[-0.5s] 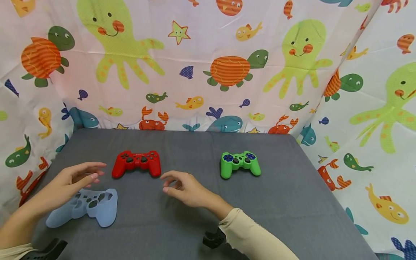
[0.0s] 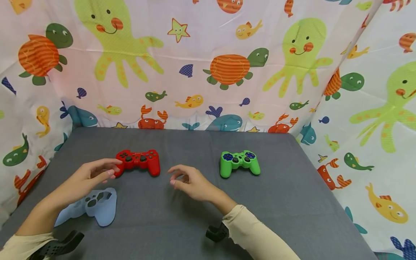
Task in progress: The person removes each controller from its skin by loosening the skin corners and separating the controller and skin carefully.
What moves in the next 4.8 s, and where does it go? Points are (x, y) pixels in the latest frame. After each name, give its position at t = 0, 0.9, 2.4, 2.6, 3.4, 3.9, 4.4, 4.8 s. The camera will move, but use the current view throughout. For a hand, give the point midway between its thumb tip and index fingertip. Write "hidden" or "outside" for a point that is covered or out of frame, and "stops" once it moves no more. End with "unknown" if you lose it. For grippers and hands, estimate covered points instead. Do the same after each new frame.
red game controller: (137, 160) (137, 160) (138, 161) (140, 162) (142, 175) (141, 182) (140, 189) (141, 195)
left hand: (121, 166) (120, 153) (124, 160) (125, 162) (127, 174) (126, 182) (126, 190) (127, 196)
right hand: (171, 177) (160, 157) (161, 161) (163, 163) (168, 175) (167, 183) (167, 191) (167, 195)

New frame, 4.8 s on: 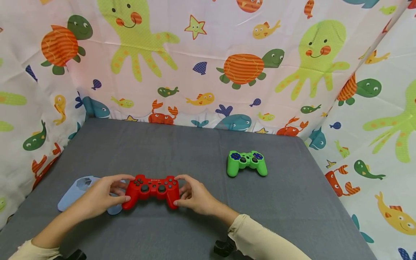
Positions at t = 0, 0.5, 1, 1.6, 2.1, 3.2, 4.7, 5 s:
left hand: (137, 188) (136, 192) (135, 195) (138, 185) (152, 168) (200, 163) (237, 169) (234, 171)
right hand: (176, 190) (175, 193) (175, 194) (184, 186) (196, 173) (232, 160) (264, 156) (262, 158)

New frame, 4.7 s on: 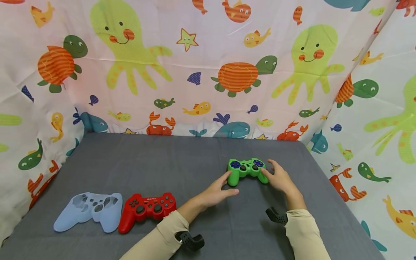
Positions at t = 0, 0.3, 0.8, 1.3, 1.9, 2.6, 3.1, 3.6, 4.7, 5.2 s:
green silicone controller skin: (247, 169) (247, 169) (246, 171) (239, 169) (234, 171) (234, 176) (231, 184) (230, 189) (231, 200) (230, 197)
dark blue game controller: (247, 166) (246, 167) (244, 169) (238, 166) (235, 168) (237, 173) (234, 180) (234, 185) (234, 194) (233, 193)
left hand: (236, 177) (234, 180) (231, 177) (224, 172) (223, 170) (222, 170) (219, 180) (221, 183) (221, 197) (219, 191)
right hand: (264, 162) (263, 165) (260, 164) (255, 163) (250, 163) (246, 165) (243, 173) (242, 179) (240, 190) (240, 188)

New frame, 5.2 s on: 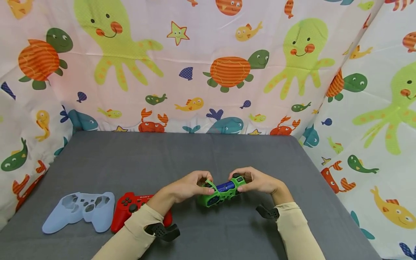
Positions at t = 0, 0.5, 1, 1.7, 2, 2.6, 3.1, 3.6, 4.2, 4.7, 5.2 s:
green silicone controller skin: (224, 193) (223, 185) (223, 182) (221, 184) (221, 182) (221, 187) (221, 186) (221, 192) (219, 184) (218, 178) (216, 175)
dark blue game controller: (224, 188) (224, 181) (223, 177) (221, 178) (221, 177) (221, 182) (221, 181) (221, 187) (219, 179) (218, 173) (215, 171)
left hand: (213, 188) (210, 181) (206, 180) (209, 177) (212, 171) (214, 175) (212, 174) (213, 179) (211, 173) (210, 170) (207, 168)
right hand: (234, 184) (235, 179) (235, 176) (233, 177) (231, 176) (229, 184) (234, 173) (236, 183) (239, 177) (238, 172) (235, 169)

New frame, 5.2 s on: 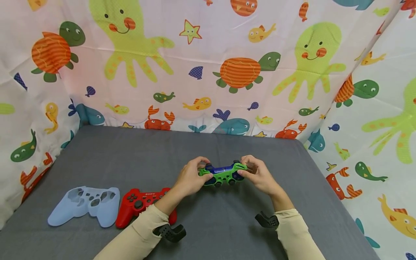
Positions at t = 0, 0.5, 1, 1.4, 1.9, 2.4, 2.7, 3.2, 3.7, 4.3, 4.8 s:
left hand: (214, 168) (213, 167) (213, 168) (211, 174) (212, 175) (212, 174) (211, 170) (212, 174) (208, 180) (209, 179) (205, 181)
right hand: (242, 170) (242, 169) (245, 169) (246, 173) (247, 174) (247, 171) (245, 164) (243, 167) (238, 178) stops

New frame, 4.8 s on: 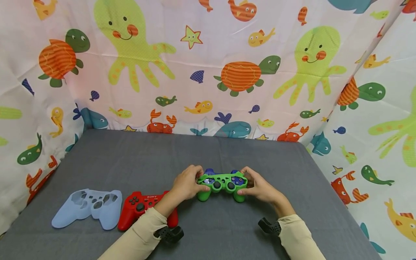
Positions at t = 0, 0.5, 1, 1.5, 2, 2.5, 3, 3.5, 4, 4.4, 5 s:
left hand: (207, 184) (206, 185) (207, 182) (209, 183) (208, 185) (208, 185) (218, 178) (219, 181) (216, 179) (215, 180) (217, 183)

